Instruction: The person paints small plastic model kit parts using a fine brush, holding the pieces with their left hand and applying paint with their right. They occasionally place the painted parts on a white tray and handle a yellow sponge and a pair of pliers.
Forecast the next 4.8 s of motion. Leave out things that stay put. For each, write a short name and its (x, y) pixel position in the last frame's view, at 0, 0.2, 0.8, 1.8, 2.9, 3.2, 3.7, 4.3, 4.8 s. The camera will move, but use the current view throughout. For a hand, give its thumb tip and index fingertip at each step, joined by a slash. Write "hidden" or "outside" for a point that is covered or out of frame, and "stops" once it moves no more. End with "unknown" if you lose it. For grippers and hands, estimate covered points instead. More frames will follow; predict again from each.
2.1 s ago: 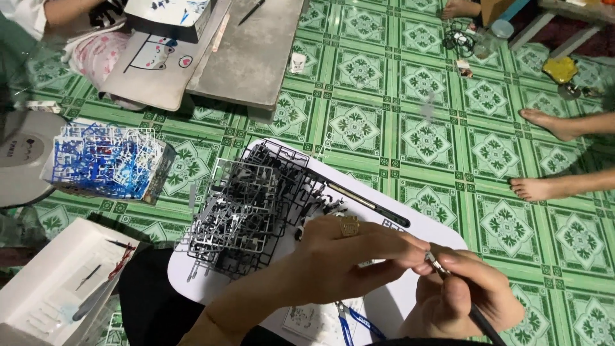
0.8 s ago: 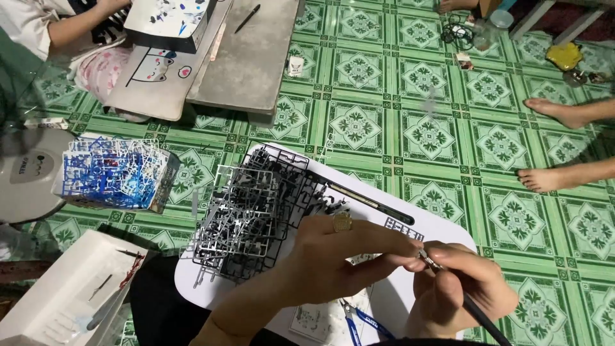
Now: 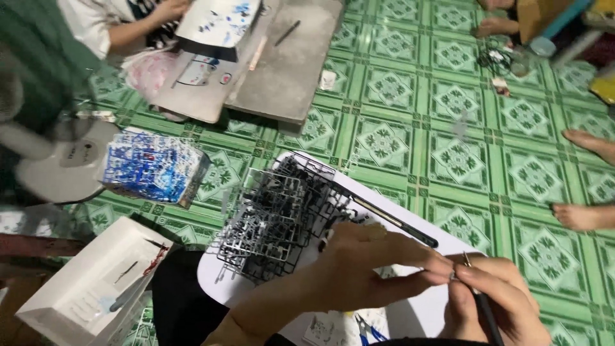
black-handled hobby knife: (482, 306) (478, 303) (487, 317) (496, 321) (504, 336) (502, 334) (498, 333) (503, 321) (506, 328)
left hand: (432, 278)/(438, 267) (434, 281)/(440, 274) (435, 281)/(448, 269) (440, 289)/(446, 280) (447, 291)/(447, 273) (445, 290)/(447, 272) (443, 290)/(444, 274) (444, 281)/(444, 268) (446, 283)/(444, 268)
right hand: (455, 281)/(467, 271) (446, 279)/(461, 271) (455, 282)/(463, 272) (459, 296)/(466, 281) (484, 323)/(485, 301) (482, 316)/(484, 297) (470, 313)/(479, 296) (468, 293)/(482, 278) (481, 299)/(487, 283)

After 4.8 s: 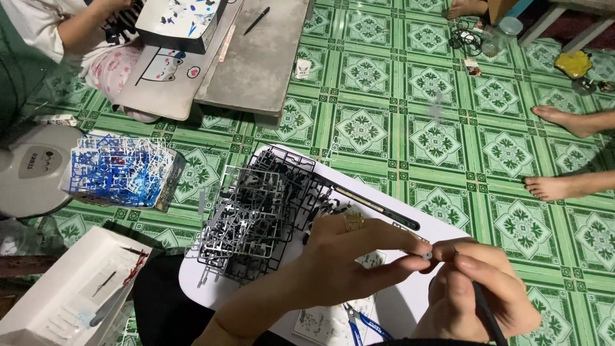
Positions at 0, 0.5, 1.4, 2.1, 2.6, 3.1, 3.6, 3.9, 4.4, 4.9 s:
black-handled hobby knife: (481, 304) (483, 303) (473, 305) (467, 307) (467, 307) (472, 309) (472, 309) (472, 306) (461, 307) (455, 305)
small gray plastic model part: (429, 256) (427, 257) (427, 255) (425, 262) (428, 267) (427, 268) (427, 258) (425, 254) (423, 251) (420, 251)
left hand: (421, 266)/(418, 250) (420, 267)/(415, 255) (416, 269)/(413, 250) (417, 273)/(416, 258) (419, 278)/(418, 257) (419, 279)/(419, 258) (420, 268)/(422, 258) (416, 267)/(418, 260) (413, 260)/(412, 256) (410, 266)/(411, 258)
right hand: (457, 278)/(463, 262) (464, 277)/(466, 262) (445, 282)/(459, 268) (435, 289)/(453, 274) (432, 290)/(455, 277) (443, 294)/(462, 279) (446, 286)/(459, 269) (444, 279)/(456, 263) (434, 282)/(453, 268) (425, 285)/(447, 271)

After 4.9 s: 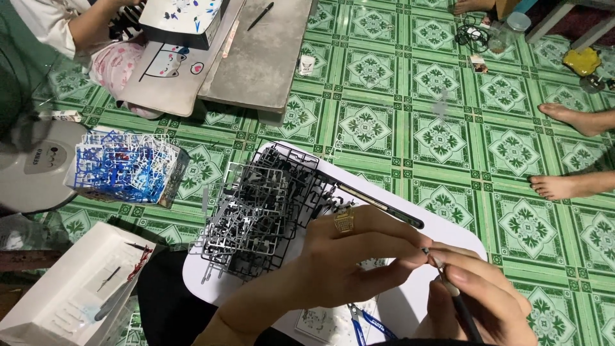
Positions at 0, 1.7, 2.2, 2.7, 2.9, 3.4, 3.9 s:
black-handled hobby knife: (460, 306) hidden (406, 285) (423, 287) (421, 289) (428, 288) (456, 302)
small gray plastic model part: (425, 251) (384, 227) (384, 227) (384, 227) (384, 227) (384, 227) hidden
left hand: (415, 266)/(417, 258) (363, 240)/(370, 234) (366, 239)/(358, 242) (363, 249)/(352, 255) (349, 256)/(350, 253) (357, 259)/(358, 258) (377, 263)/(372, 251)

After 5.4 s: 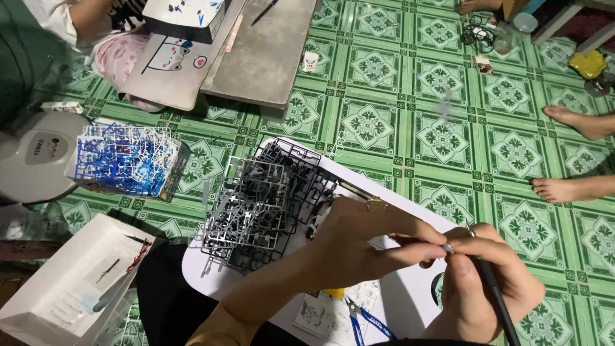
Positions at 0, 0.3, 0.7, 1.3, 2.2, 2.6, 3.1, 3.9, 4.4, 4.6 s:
black-handled hobby knife: (493, 288) (492, 296) (493, 298) (500, 299) (517, 335) (514, 332) (510, 328) (507, 326) (502, 326) (507, 326)
small gray plastic model part: (448, 248) (449, 249) (451, 250) (440, 243) (449, 272) (451, 274) (454, 271) stops
left hand: (430, 255)/(438, 240) (430, 254)/(437, 242) (429, 255)/(440, 249) (422, 255)/(434, 233) (438, 290)/(432, 266) (434, 290)/(433, 271) (433, 290)/(434, 270) (428, 295)/(436, 268) (434, 293)/(437, 268) (434, 290)/(434, 271)
right hand: (454, 261)/(458, 245) (457, 265)/(463, 249) (456, 263)/(463, 249) (448, 262)/(465, 256) (522, 321)/(497, 301) (493, 303)/(492, 294) (503, 305)/(486, 286) (502, 302)/(479, 289) (499, 300)/(476, 289) (508, 298)/(485, 284)

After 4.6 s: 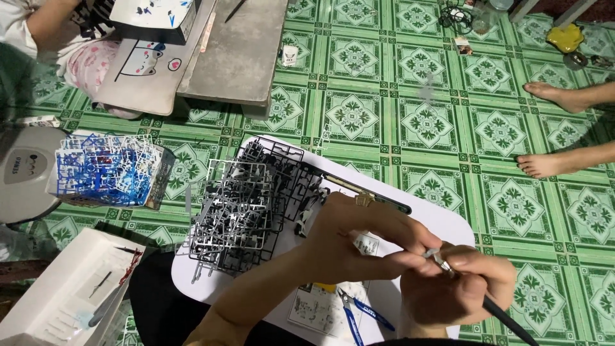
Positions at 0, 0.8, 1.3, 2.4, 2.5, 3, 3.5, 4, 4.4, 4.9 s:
black-handled hobby knife: (484, 302) (481, 293) (474, 291) (487, 299) (488, 300) (485, 302) (474, 303) stops
small gray plastic model part: (430, 253) (430, 246) (426, 245) (415, 239) (415, 241) (419, 242) (422, 252) (423, 256) (422, 259) (421, 261)
left hand: (411, 273)/(409, 255) (417, 262)/(419, 249) (411, 260)/(408, 247) (411, 251)/(410, 235) (412, 254)/(411, 235) (409, 254)/(413, 233) (406, 270)/(411, 250) (407, 267)/(411, 253) (409, 271)/(413, 254) (409, 272)/(414, 256)
right hand: (483, 275)/(463, 263) (470, 268)/(452, 253) (472, 267)/(449, 254) (479, 272)/(465, 249) (480, 270)/(481, 251) (465, 273)/(464, 261) (458, 284)/(457, 263) (457, 292)/(454, 267) stops

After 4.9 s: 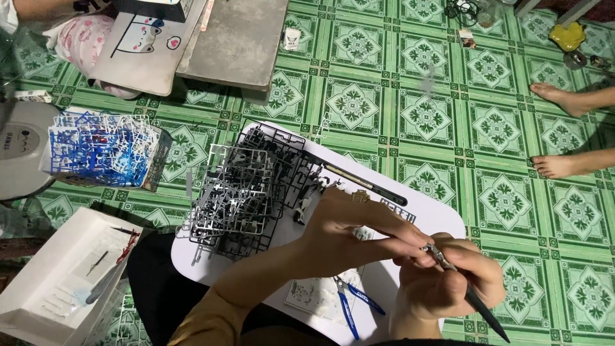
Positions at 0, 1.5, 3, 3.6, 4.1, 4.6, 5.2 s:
black-handled hobby knife: (468, 293) (482, 297) (477, 297) (467, 292) (466, 295) (464, 293) (499, 281)
left hand: (413, 258)/(419, 243) (415, 256)/(418, 231) (414, 249)/(411, 233) (411, 254)/(411, 241) (407, 253)/(409, 245) (405, 251)/(408, 246) (394, 222)/(394, 209)
right hand: (456, 281)/(452, 258) (469, 277)/(468, 257) (462, 280)/(467, 257) (446, 276)/(456, 259) (443, 283)/(455, 265) (438, 273)/(452, 259) (505, 268)/(500, 239)

